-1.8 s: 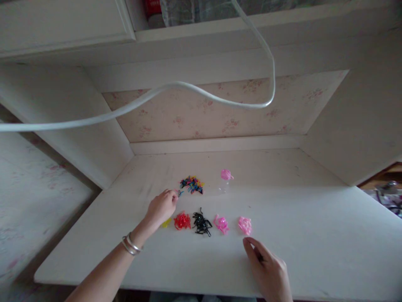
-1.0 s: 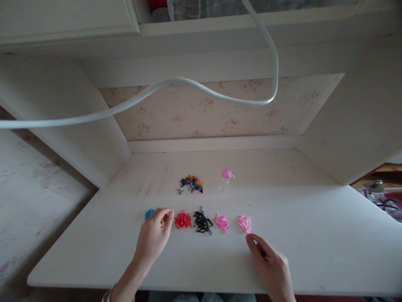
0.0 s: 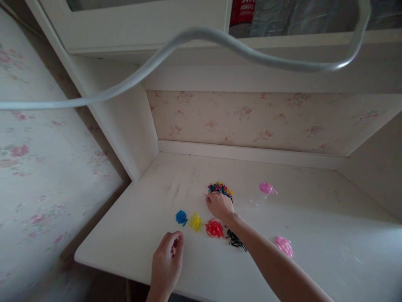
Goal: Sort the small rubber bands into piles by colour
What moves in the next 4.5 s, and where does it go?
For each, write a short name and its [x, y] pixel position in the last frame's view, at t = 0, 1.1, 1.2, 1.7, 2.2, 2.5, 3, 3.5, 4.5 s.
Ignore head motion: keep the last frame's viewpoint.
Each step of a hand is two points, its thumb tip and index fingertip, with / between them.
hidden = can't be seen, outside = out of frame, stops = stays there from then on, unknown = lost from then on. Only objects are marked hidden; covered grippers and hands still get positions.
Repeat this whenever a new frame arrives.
red rubber band: hidden hidden hidden hidden hidden hidden [224, 198] [223, 196] [213, 226]
left hand: [182, 238]/[184, 238] [186, 242]/[186, 239] [186, 242]/[186, 239] [186, 242]/[186, 239] [203, 237]/[203, 236] [223, 214]/[223, 217] [226, 200]/[223, 200] [224, 195]/[221, 198] [213, 231]/[210, 229]
right hand: [210, 198]/[209, 201] [245, 229]/[242, 237] [247, 233]/[244, 242] [250, 232]/[247, 235] [290, 270]/[286, 267] [290, 269]/[284, 266] [292, 267]/[283, 265] [292, 267]/[284, 265] [288, 265]/[283, 265]

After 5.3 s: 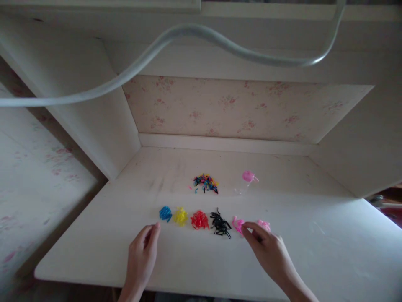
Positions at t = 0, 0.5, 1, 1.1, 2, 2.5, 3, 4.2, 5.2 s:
pink rubber band: hidden [218, 191] [228, 200] [234, 202] [246, 227] hidden hidden hidden hidden
pink rubber band: [190, 188] [190, 188] [190, 188] [190, 188] [190, 188] [190, 188] [190, 188] [239, 220] hidden
left hand: [159, 228]/[160, 235] [160, 229]/[162, 237] [163, 228]/[163, 235] [163, 228]/[163, 234] [165, 228]/[164, 233] [167, 227]/[165, 233] [189, 192]/[190, 191] [243, 227]/[242, 230] [157, 232]/[156, 241]
right hand: [244, 229]/[242, 230] [223, 194]/[219, 191] [230, 199]/[228, 204] [237, 203]/[234, 206] [252, 236]/[246, 229] [260, 249]/[255, 242] [265, 252]/[260, 246] [267, 247]/[259, 245] [260, 247]/[254, 246]

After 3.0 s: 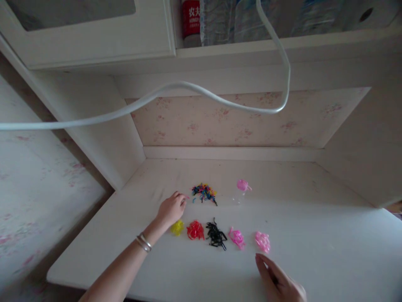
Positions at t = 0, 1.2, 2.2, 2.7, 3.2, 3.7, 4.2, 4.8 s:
pink rubber band: [188, 198] [236, 231] hidden hidden hidden hidden hidden hidden
black rubber band: [215, 203] [215, 203] [215, 203] [215, 203] [216, 203] [219, 232] [218, 233] hidden
left hand: [185, 201]/[186, 201] [236, 238]/[236, 242] [152, 240]/[151, 250] [156, 244]/[155, 253] [157, 244]/[156, 255] [158, 245]/[157, 255] [160, 244]/[159, 252] [194, 227]/[193, 233]
right hand: [258, 265]/[256, 260] [260, 261]/[255, 259] [253, 260]/[251, 260] [218, 209]/[218, 206] [220, 204]/[219, 207] [221, 231]/[220, 237] [222, 235]/[222, 243] [275, 261]/[274, 260]

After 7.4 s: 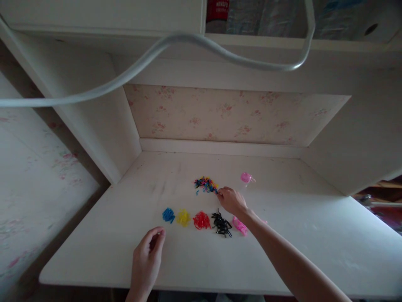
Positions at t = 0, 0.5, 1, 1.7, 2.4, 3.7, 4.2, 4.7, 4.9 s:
black rubber band: [217, 192] [224, 197] [229, 226] hidden hidden hidden hidden hidden hidden
red rubber band: hidden hidden hidden hidden [216, 191] [202, 220] hidden hidden hidden
left hand: [164, 234]/[163, 231] [165, 234]/[164, 232] [170, 233]/[168, 232] [192, 226]/[192, 225] [219, 193]/[214, 194] [202, 224]/[201, 221] [177, 226]/[175, 222] [164, 233]/[163, 230] [162, 234]/[161, 231]
right hand: [219, 194]/[218, 195] [227, 197]/[226, 202] [232, 230]/[227, 228] [267, 243]/[263, 241] [268, 238]/[261, 240] [265, 239]/[260, 240] [264, 239]/[260, 240] [244, 222]/[241, 228] [221, 200]/[218, 200]

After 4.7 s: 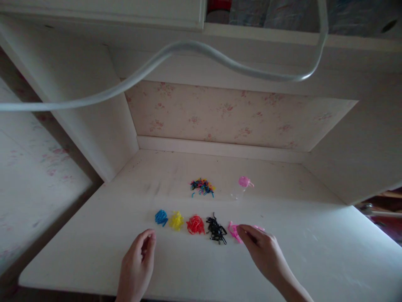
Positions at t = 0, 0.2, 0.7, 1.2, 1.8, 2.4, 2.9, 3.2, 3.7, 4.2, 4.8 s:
yellow rubber band: hidden hidden [212, 189] [214, 190] [215, 193] [202, 215] [177, 218] [178, 218] hidden hidden hidden
left hand: [154, 238]/[154, 234] [152, 238]/[151, 235] [152, 239]/[152, 233] [153, 238]/[153, 234] [155, 239]/[155, 235] [156, 239]/[157, 235] [156, 239]/[158, 236] [156, 239]/[158, 236] [155, 238]/[157, 235] [211, 213]/[211, 213] [218, 194]/[219, 196]
right hand: [239, 230]/[237, 236] [216, 204]/[214, 204] [216, 192]/[214, 190] [217, 192]/[217, 193] [220, 195]/[218, 198] [205, 218]/[203, 220] [180, 218]/[181, 223] [182, 219]/[183, 223] [213, 235]/[209, 234] [277, 253]/[271, 250] [278, 253]/[268, 251]

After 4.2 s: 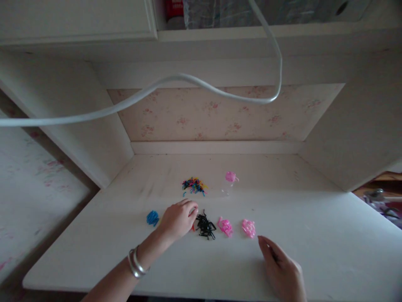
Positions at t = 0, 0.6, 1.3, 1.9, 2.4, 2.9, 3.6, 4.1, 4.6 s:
pink rubber band: hidden [210, 186] [231, 226] hidden hidden hidden hidden hidden hidden
light pink rubber band: hidden hidden hidden hidden hidden [207, 185] [211, 195] [243, 219] hidden
left hand: [196, 209]/[198, 210] [207, 191]/[209, 193] [229, 231]/[230, 237] [174, 230]/[175, 229] [147, 235]/[148, 234] [149, 236]/[152, 233] [148, 236]/[152, 234] [150, 238]/[151, 235] [153, 238]/[154, 237]
right hand: [263, 245]/[260, 242] [263, 244]/[257, 243] [261, 245]/[255, 244] [258, 246]/[254, 244] [238, 232]/[237, 233] [212, 195]/[208, 182] [212, 195]/[213, 199] [247, 219]/[243, 218] [261, 224]/[257, 225]

